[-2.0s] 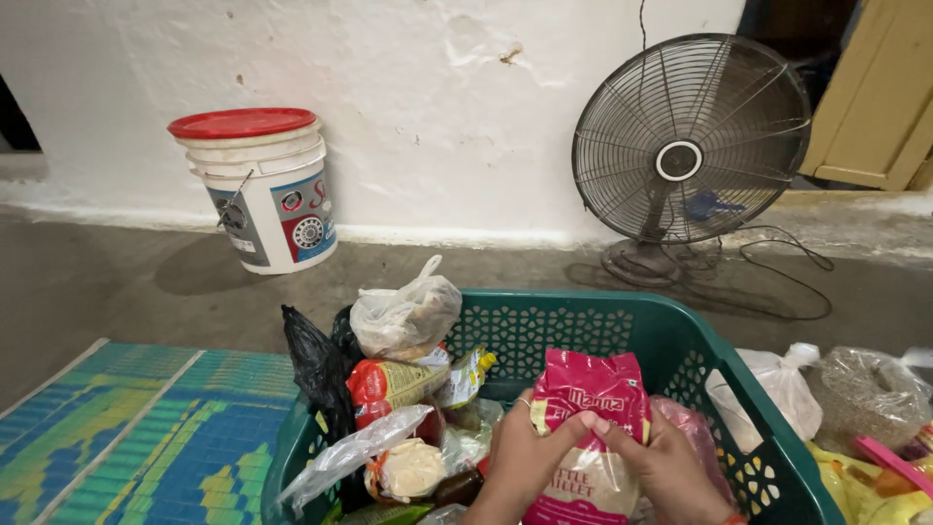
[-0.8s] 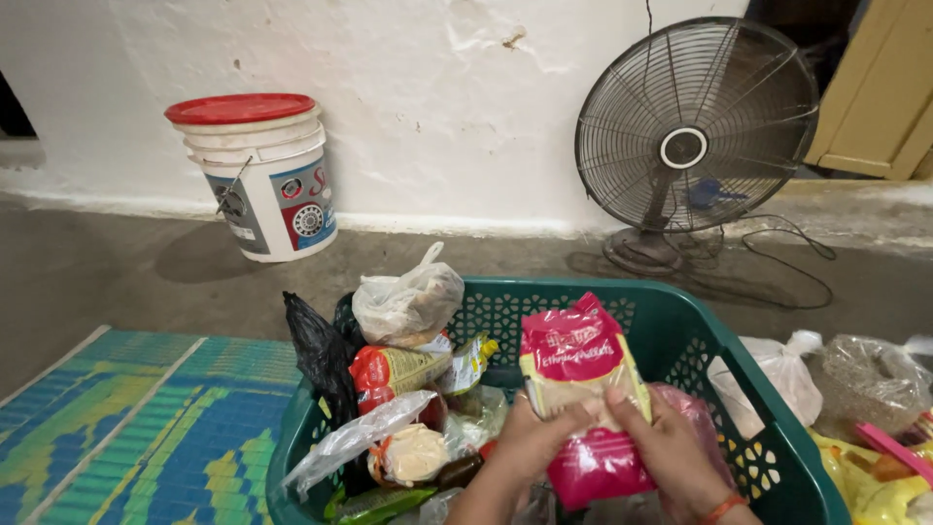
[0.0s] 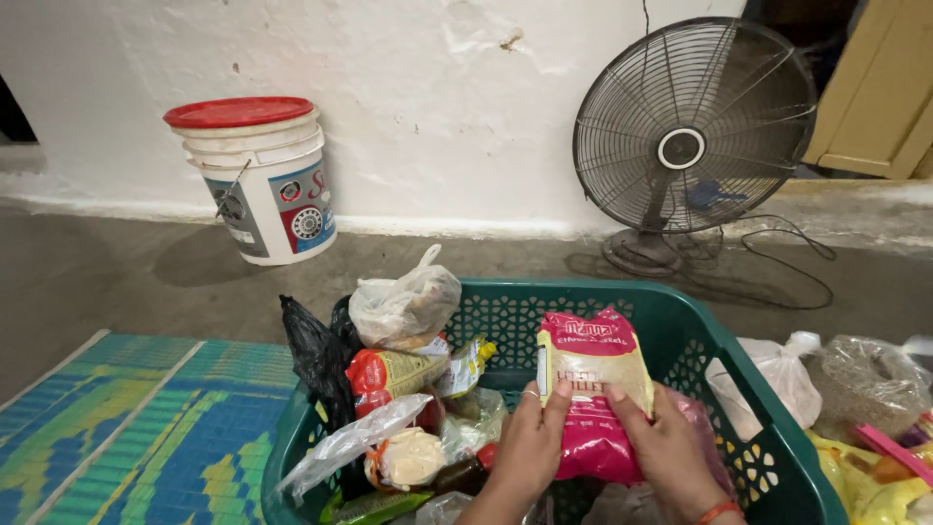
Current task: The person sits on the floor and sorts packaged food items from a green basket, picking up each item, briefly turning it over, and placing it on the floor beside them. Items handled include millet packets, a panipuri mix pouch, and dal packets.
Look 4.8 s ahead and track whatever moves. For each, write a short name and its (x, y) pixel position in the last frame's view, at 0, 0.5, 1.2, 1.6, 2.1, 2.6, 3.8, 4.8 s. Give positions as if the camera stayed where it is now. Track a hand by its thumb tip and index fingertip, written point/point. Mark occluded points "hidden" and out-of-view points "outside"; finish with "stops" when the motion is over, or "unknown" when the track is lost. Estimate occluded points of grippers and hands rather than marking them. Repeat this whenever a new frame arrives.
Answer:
pink little millet packet: (595, 394) (599, 391) (881, 496) outside outside outside hidden hidden
left hand: (566, 383)/(554, 390) (596, 394)/(577, 365) outside/(864, 463) outside outside outside (470, 379)/(476, 366) (443, 362)/(422, 328)
right hand: (614, 392)/(610, 382) (655, 370)/(626, 385) outside/(884, 472) outside outside outside (493, 375)/(489, 357) (418, 313)/(421, 265)

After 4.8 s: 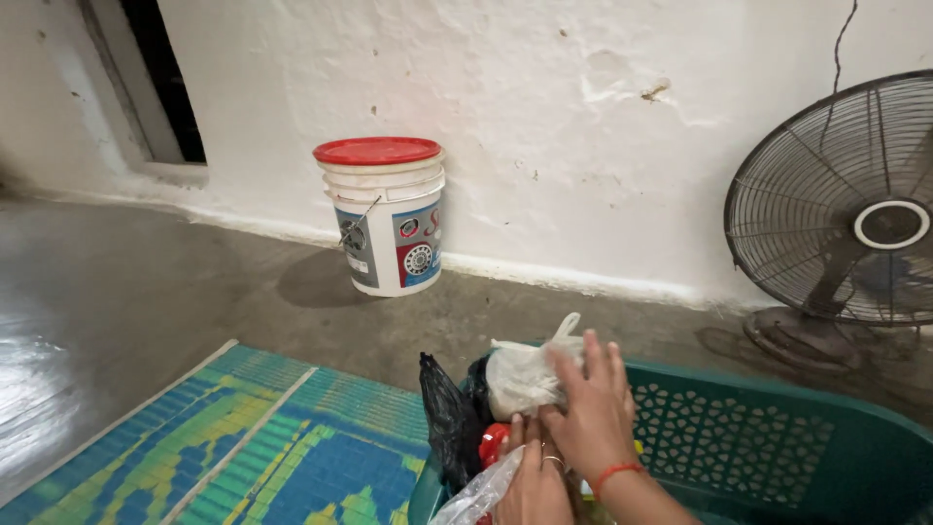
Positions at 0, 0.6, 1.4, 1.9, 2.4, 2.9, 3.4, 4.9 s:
knotted translucent bag of food: (531, 376) (640, 439) outside outside outside outside outside outside
left hand: (566, 467)/(544, 417) (623, 518)/(601, 439) (619, 503)/(630, 505) (611, 468)/(644, 504) outside outside/(676, 523) outside outside
right hand: (548, 405)/(557, 345) (701, 480)/(697, 455) (771, 510)/(739, 505) outside/(738, 523) outside/(743, 513) outside/(717, 520) outside outside

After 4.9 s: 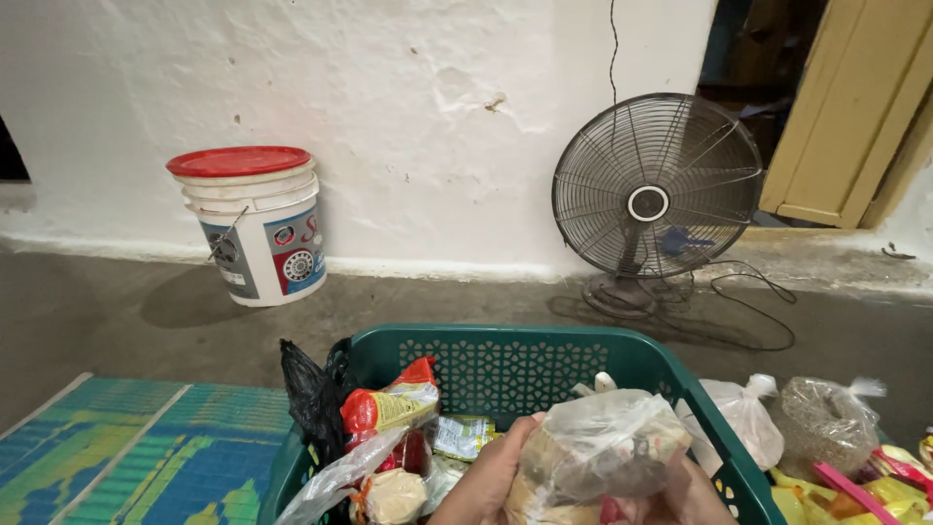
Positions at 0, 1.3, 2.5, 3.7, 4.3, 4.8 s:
knotted translucent bag of food: (601, 455) (606, 466) (583, 466) outside outside hidden
left hand: (538, 416)/(571, 435) (568, 481)/(569, 431) (569, 443)/(579, 436) outside outside outside
right hand: (643, 481)/(615, 457) (654, 421)/(633, 416) (603, 460)/(603, 409) outside outside outside

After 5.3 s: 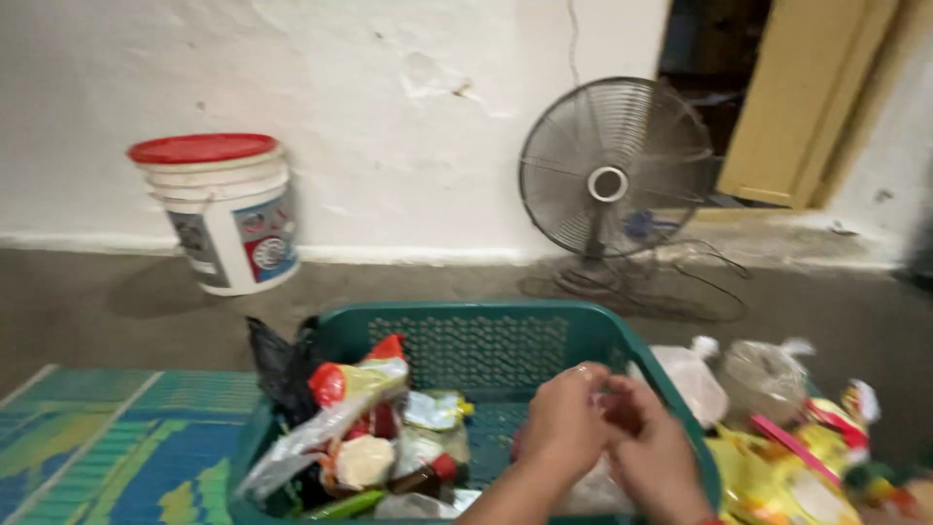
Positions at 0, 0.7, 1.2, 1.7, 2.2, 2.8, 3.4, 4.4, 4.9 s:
red kodo millet packet: (359, 378) (359, 378) (380, 358) (473, 363) (475, 375) (470, 363) (466, 409) (472, 361) (492, 375)
left hand: (618, 427)/(607, 384) (426, 379)/(422, 372) (367, 356)/(366, 357) (415, 343)/(431, 338) (429, 367)/(460, 372) (448, 387)/(438, 356) (437, 354)/(423, 357) (456, 333)/(454, 335) (441, 334)/(453, 362)
right hand: (604, 429)/(608, 388) (446, 396)/(448, 376) (447, 388)/(450, 381) (492, 312)/(451, 318) (473, 345)/(470, 339) (476, 350)/(479, 305) (468, 379)/(469, 375) (489, 326)/(476, 331) (499, 327)/(493, 333)

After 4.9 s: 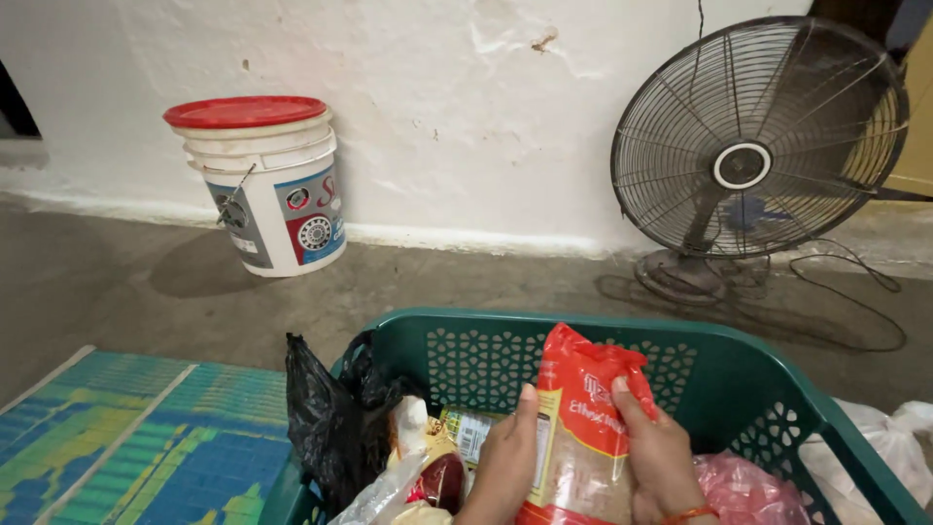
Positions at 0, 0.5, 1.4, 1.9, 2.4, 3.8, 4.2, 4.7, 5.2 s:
red kodo millet packet: (586, 435) (590, 435) (537, 414) (565, 398) (583, 390) (575, 381) (572, 382) (581, 374) (690, 445)
left hand: (530, 393)/(540, 424) (587, 444)/(565, 427) (501, 387)/(514, 401) (570, 431)/(547, 408) (573, 417)/(561, 400) (524, 375)/(536, 408) (528, 378)/(532, 398) (583, 404)/(540, 355) (618, 431)/(615, 412)
right hand: (615, 387)/(601, 390) (629, 389)/(613, 390) (545, 423)/(541, 398) (581, 395)/(580, 394) (635, 364)/(588, 372) (629, 371)/(603, 394) (606, 372)/(589, 390) (611, 370)/(591, 375) (720, 429)/(673, 415)

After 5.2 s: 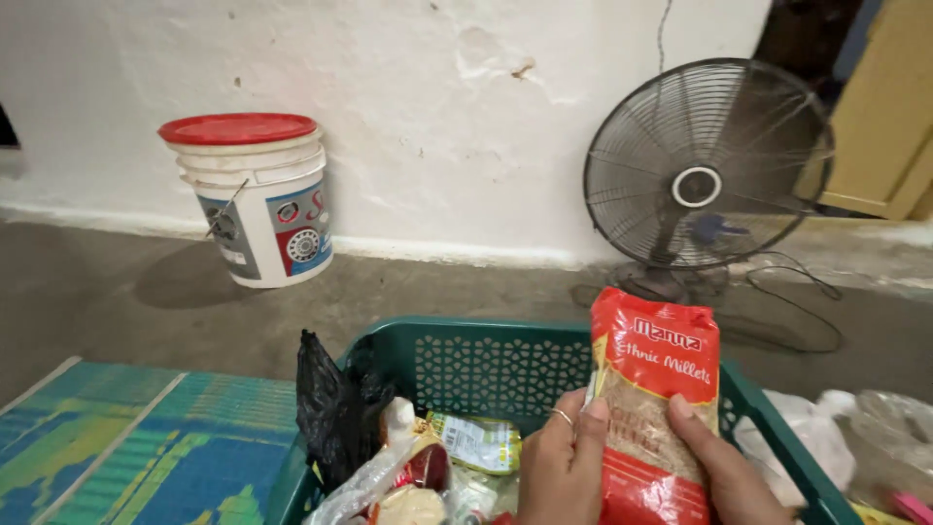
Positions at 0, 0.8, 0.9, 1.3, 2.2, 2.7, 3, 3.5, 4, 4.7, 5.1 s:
red kodo millet packet: (653, 416) outside outside outside hidden hidden hidden hidden hidden hidden hidden
green-yellow pouch with white label: (475, 442) (475, 442) (475, 442) (475, 442) (475, 442) (475, 442) (475, 442) (475, 442) (492, 397) (495, 403) (481, 392)
left hand: (594, 404)/(592, 390) outside outside outside outside (509, 430)/(514, 414) (482, 447)/(493, 424) (498, 445)/(495, 426) (478, 431)/(492, 408) (480, 426)/(490, 410) (485, 414)/(492, 383)
right hand: (677, 402)/(641, 394) outside outside outside outside (538, 419)/(532, 405) (521, 412)/(516, 405) (498, 446)/(493, 441) (535, 405)/(541, 401) (542, 419)/(539, 419) (535, 404)/(527, 400)

